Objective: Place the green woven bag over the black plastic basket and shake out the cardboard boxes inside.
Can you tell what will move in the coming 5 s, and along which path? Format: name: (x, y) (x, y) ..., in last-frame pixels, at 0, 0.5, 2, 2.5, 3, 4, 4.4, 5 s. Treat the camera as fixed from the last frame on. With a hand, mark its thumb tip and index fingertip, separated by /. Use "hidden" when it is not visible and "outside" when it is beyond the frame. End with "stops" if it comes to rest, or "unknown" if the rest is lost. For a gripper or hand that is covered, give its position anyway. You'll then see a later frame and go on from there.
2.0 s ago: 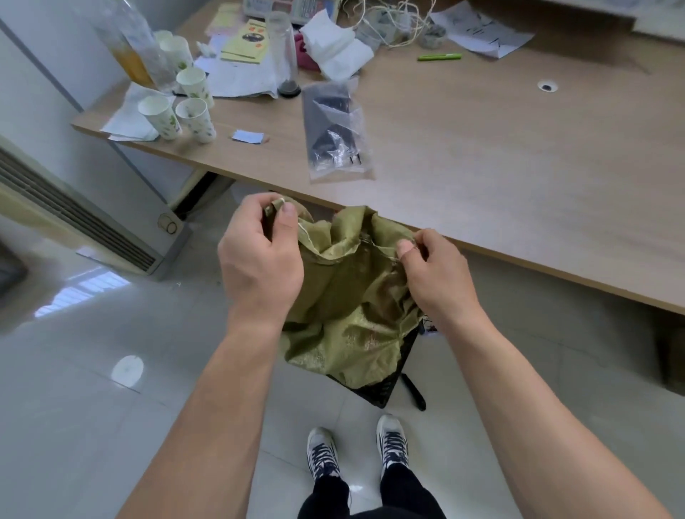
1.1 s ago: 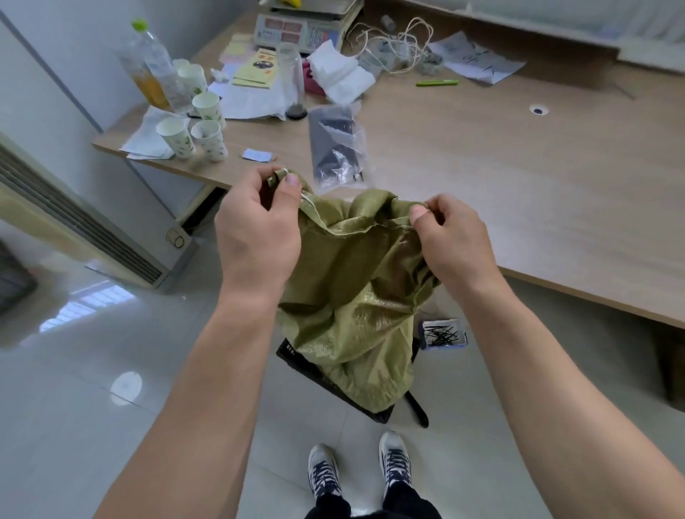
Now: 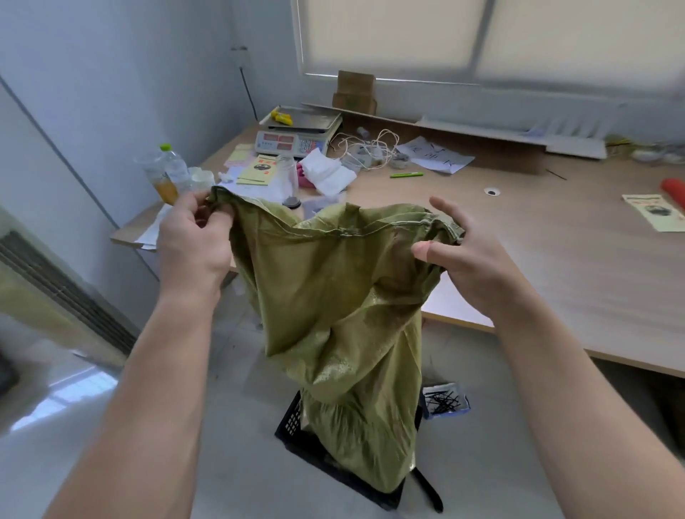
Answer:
green woven bag: (342, 321) (337, 298) hidden hidden (634, 347) (577, 332) (576, 310) (557, 324)
left hand: (223, 199)/(223, 188) (114, 140)/(117, 150) unknown
right hand: (415, 251)/(424, 201) (526, 190)/(533, 188) unknown

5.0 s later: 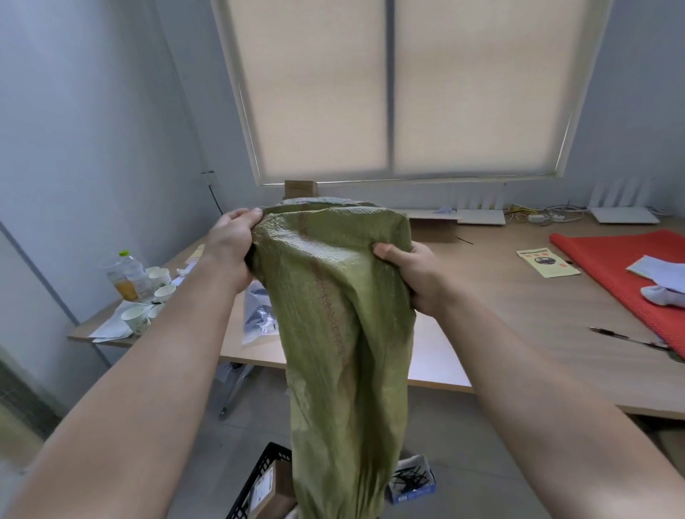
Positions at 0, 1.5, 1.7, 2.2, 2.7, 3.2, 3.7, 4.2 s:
green woven bag: (342, 348) (342, 355) (338, 359) (356, 359) (339, 359) (337, 353) (343, 360) (345, 359)
left hand: (261, 211)/(265, 211) (283, 246)/(300, 247) (283, 245)/(295, 247) (306, 269)/(298, 235) (279, 246)/(294, 251) (302, 259)/(255, 208) (298, 249)/(276, 231) (311, 279)/(279, 210)
right hand: (373, 248)/(370, 249) (368, 281)/(375, 227) (381, 267)/(384, 257) (387, 240)/(417, 213) (371, 297)/(389, 202) (384, 261)/(391, 235) (392, 243)/(433, 195) (391, 254)/(429, 222)

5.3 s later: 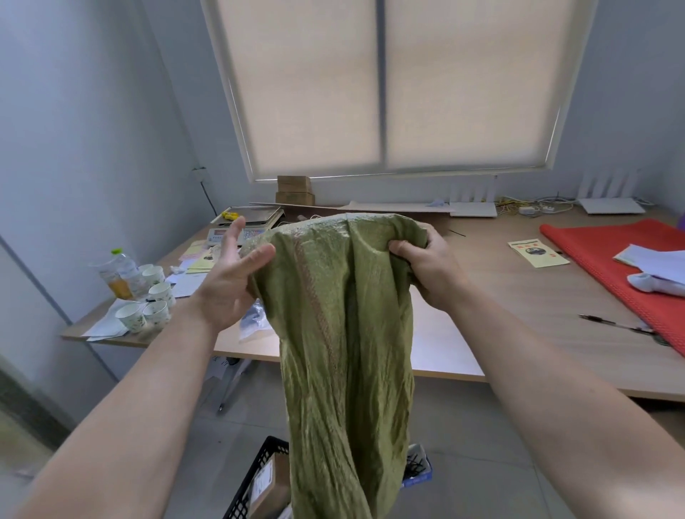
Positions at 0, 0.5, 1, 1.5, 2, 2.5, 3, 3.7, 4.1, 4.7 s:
green woven bag: (345, 348) (357, 346) (343, 347) (331, 348) (340, 345) (357, 360) (334, 359) (342, 314) (336, 317) (339, 266)
left hand: (281, 253)/(253, 220) (279, 259)/(272, 242) (289, 269)/(260, 227) (268, 255)/(271, 256) (291, 283)/(266, 239) (299, 289)/(281, 242) (275, 273)/(271, 260) (289, 285)/(276, 255) (274, 281)/(272, 287) (285, 272)/(271, 251)
right hand: (390, 245)/(400, 227) (374, 258)/(400, 190) (386, 233)/(414, 210) (370, 277)/(393, 204) (389, 244)/(394, 236) (410, 232)/(431, 235) (381, 284)/(392, 218) (398, 238)/(428, 224) (380, 296)/(388, 222) (391, 240)/(393, 233)

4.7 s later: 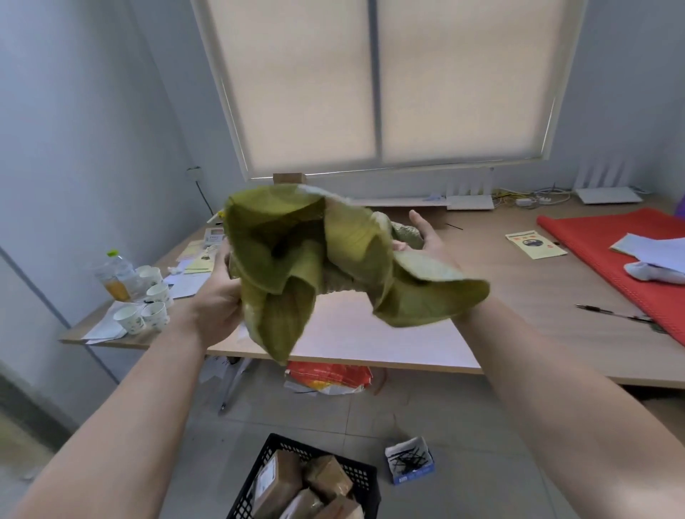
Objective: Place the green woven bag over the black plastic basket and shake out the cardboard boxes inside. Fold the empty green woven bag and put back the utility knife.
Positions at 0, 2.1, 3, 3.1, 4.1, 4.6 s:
green woven bag: (334, 262) (358, 513) outside outside outside outside
left hand: (280, 269)/(265, 249) (307, 479)/(320, 495) outside outside outside outside
right hand: (386, 235)/(388, 228) outside/(434, 506) outside outside outside outside

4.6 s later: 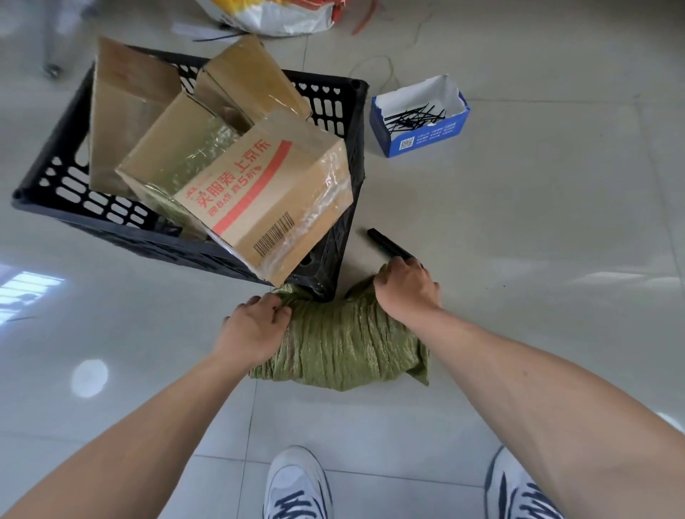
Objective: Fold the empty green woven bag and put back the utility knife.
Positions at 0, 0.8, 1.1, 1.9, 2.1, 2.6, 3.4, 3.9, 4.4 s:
green woven bag: (337, 340) (365, 338) (365, 338) (365, 338) (365, 338) (365, 338) hidden hidden hidden
black and green utility knife: (392, 248) (395, 248) (404, 241) hidden hidden hidden hidden hidden hidden
left hand: (284, 305)/(281, 312) (310, 314)/(308, 315) (329, 310)/(327, 309) unknown
right hand: (382, 271)/(389, 269) (397, 267)/(406, 251) (411, 263)/(416, 248) unknown

